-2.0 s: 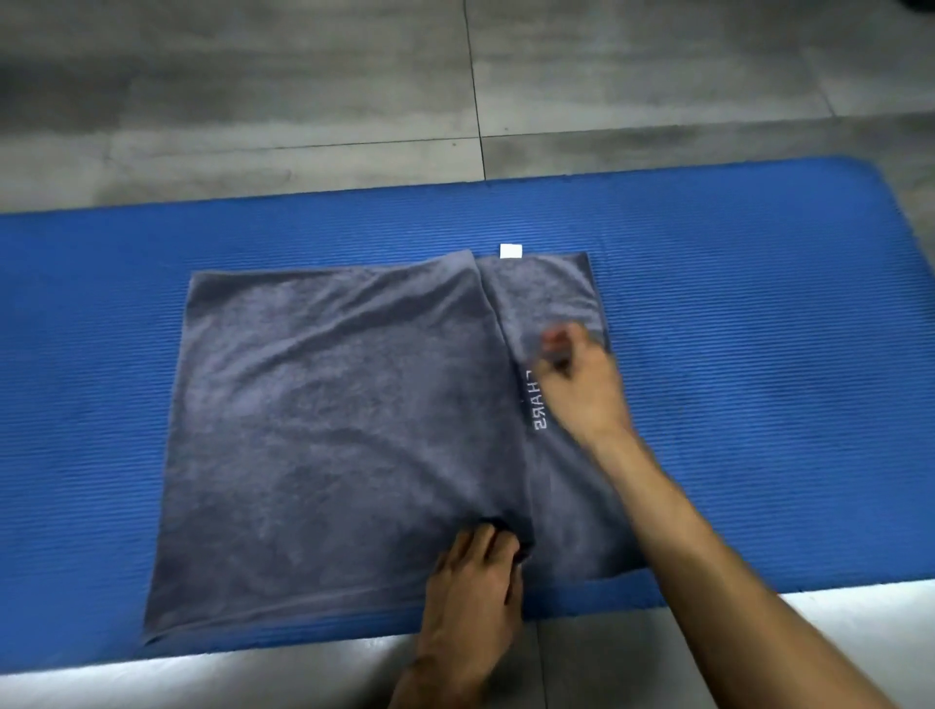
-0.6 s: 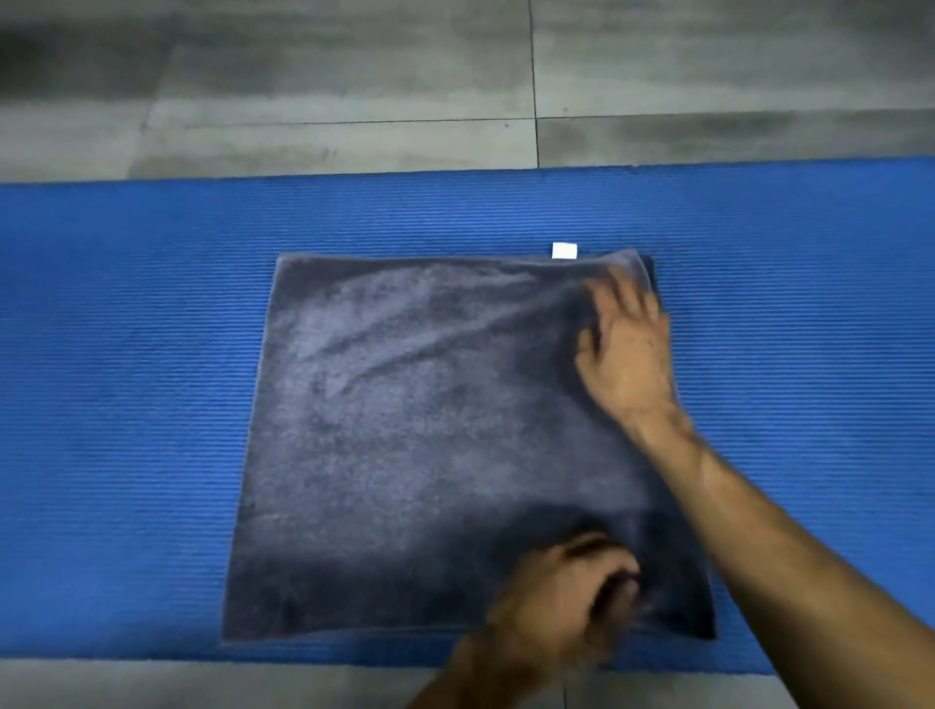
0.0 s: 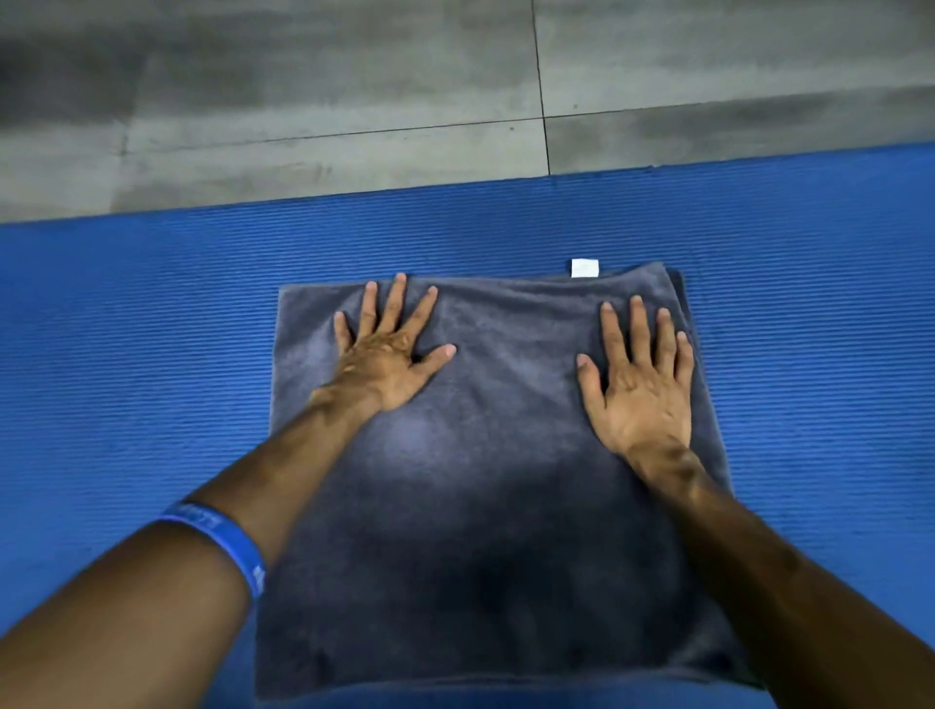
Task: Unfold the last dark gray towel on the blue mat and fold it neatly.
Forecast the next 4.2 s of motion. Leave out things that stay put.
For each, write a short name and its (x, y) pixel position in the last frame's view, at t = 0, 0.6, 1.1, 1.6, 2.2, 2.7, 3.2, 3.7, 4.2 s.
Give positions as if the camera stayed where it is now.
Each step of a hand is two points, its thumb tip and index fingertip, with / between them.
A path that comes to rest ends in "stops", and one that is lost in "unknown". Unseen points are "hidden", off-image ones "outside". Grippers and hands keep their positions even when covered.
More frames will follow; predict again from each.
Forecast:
dark gray towel: (494, 475) (494, 475) (494, 494) (496, 609) (486, 453) (485, 439) (492, 546) (492, 544) (597, 571)
left hand: (449, 345)/(430, 288) (343, 630)/(337, 571) (323, 650)/(268, 613) outside (311, 463)/(305, 457) (296, 535)/(344, 476) (361, 585)/(368, 512) (311, 596)/(283, 574) outside/(575, 668)
right hand: (585, 359)/(613, 308) (592, 377)/(624, 325) (700, 629)/(732, 606) outside (704, 427)/(705, 402) (689, 545)/(665, 504) (558, 551)/(557, 491) (570, 561)/(572, 514) (540, 533)/(543, 482)

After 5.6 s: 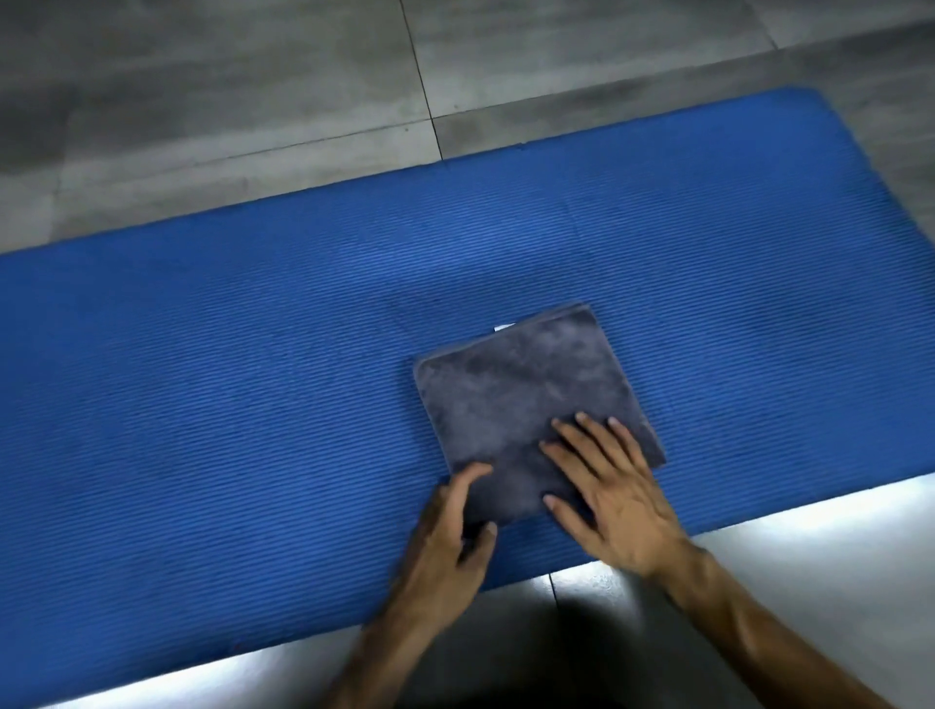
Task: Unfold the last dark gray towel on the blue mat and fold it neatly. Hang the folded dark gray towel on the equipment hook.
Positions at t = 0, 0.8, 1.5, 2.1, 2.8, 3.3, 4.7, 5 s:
dark gray towel: (535, 412) outside hidden hidden hidden outside outside outside

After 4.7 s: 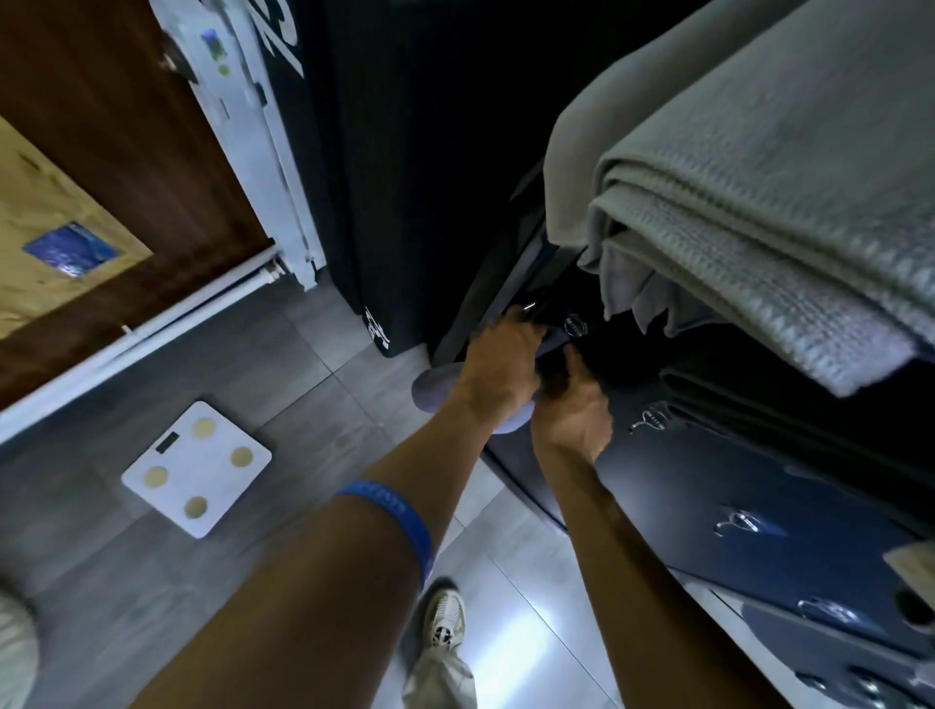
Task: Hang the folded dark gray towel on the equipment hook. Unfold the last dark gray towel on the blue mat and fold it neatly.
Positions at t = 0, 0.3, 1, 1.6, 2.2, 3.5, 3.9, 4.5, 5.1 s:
dark gray towel: (475, 387) (464, 380) (512, 392) stops
left hand: (536, 364)/(540, 337) (547, 359)/(542, 345) (473, 454)/(480, 392) outside outside unknown
right hand: (556, 373)/(565, 363) (554, 393)/(565, 379) (545, 509)/(563, 462) outside outside unknown

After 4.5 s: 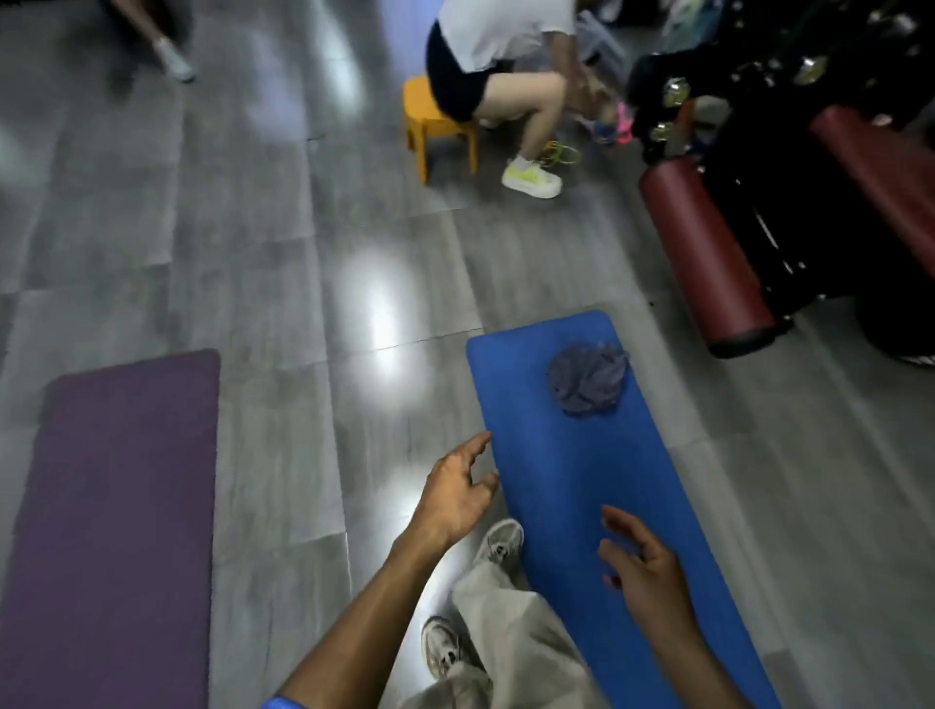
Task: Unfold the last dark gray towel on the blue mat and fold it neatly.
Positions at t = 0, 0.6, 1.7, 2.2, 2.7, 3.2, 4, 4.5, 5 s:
dark gray towel: (587, 377) (587, 377) (585, 362) (614, 406) (703, 551) outside outside outside outside
left hand: (495, 467)/(492, 426) (542, 351)/(551, 355) (536, 372)/(541, 367) (608, 431)/(629, 418) (719, 510)/(681, 501) outside outside outside outside
right hand: (603, 546)/(600, 512) (599, 418)/(604, 403) (553, 400)/(555, 394) (633, 410)/(643, 402) (767, 608)/(804, 574) outside outside unknown

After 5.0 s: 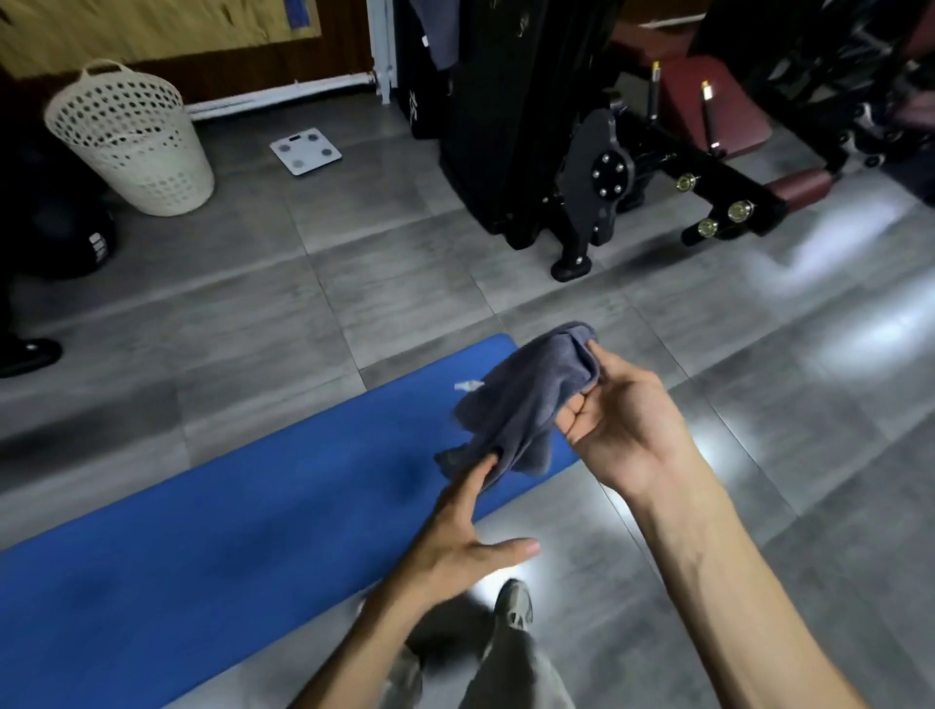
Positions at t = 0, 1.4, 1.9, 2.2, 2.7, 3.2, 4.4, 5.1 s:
dark gray towel: (523, 399) (454, 402) (424, 424) (423, 423) (453, 397) (487, 416) (468, 457) (381, 462)
left hand: (536, 544)/(505, 461) (311, 398)/(314, 413) (439, 342)/(425, 334) (446, 455)/(405, 391) (458, 422)/(453, 436) (507, 379)/(498, 371) (460, 411)/(473, 396) (274, 467)/(260, 472)
right hand: (579, 346)/(558, 352) (617, 378)/(613, 375) (400, 461)/(396, 464) (446, 380)/(413, 385) (484, 383)/(465, 364) (511, 428)/(513, 417) (498, 398)/(532, 401) (560, 493)/(544, 493)

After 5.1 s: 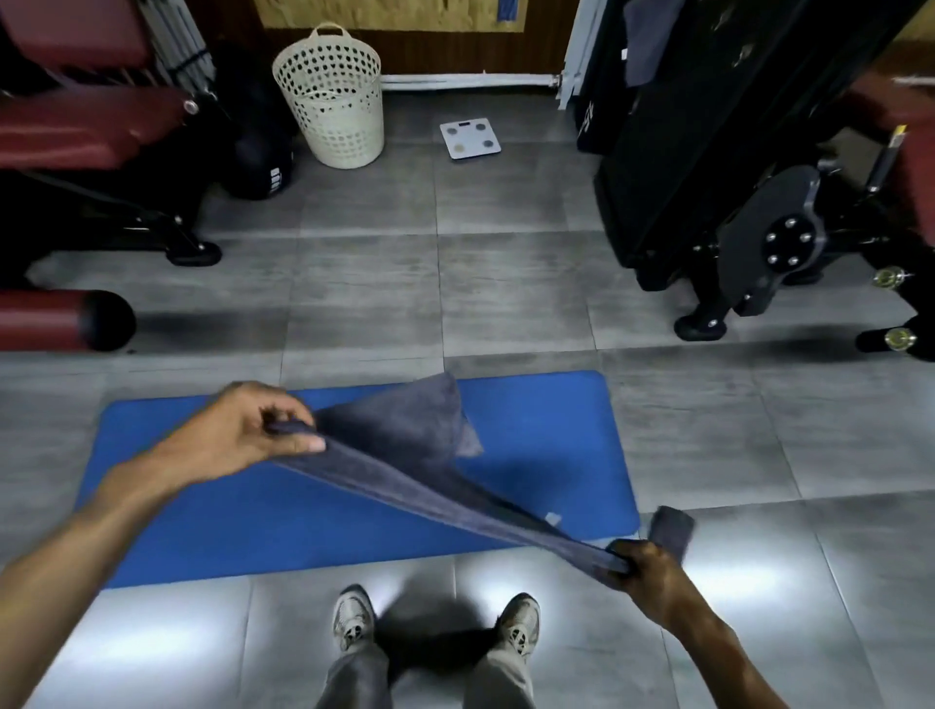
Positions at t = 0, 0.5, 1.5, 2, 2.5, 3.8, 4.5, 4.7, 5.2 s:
dark gray towel: (431, 465) (403, 560) (423, 410) (437, 445) (438, 474) (447, 475) (393, 485) (379, 484) (379, 488)
left hand: (329, 442)/(316, 439) (245, 483)/(221, 494) (340, 457)/(343, 455) (355, 504)/(355, 502) (413, 499)/(407, 496) (458, 522)/(470, 487) (325, 510)/(321, 517) (302, 535)/(297, 537) (324, 536)/(305, 536)
right hand: (605, 577)/(588, 571) (557, 576)/(564, 567) (540, 440)/(536, 433) unknown

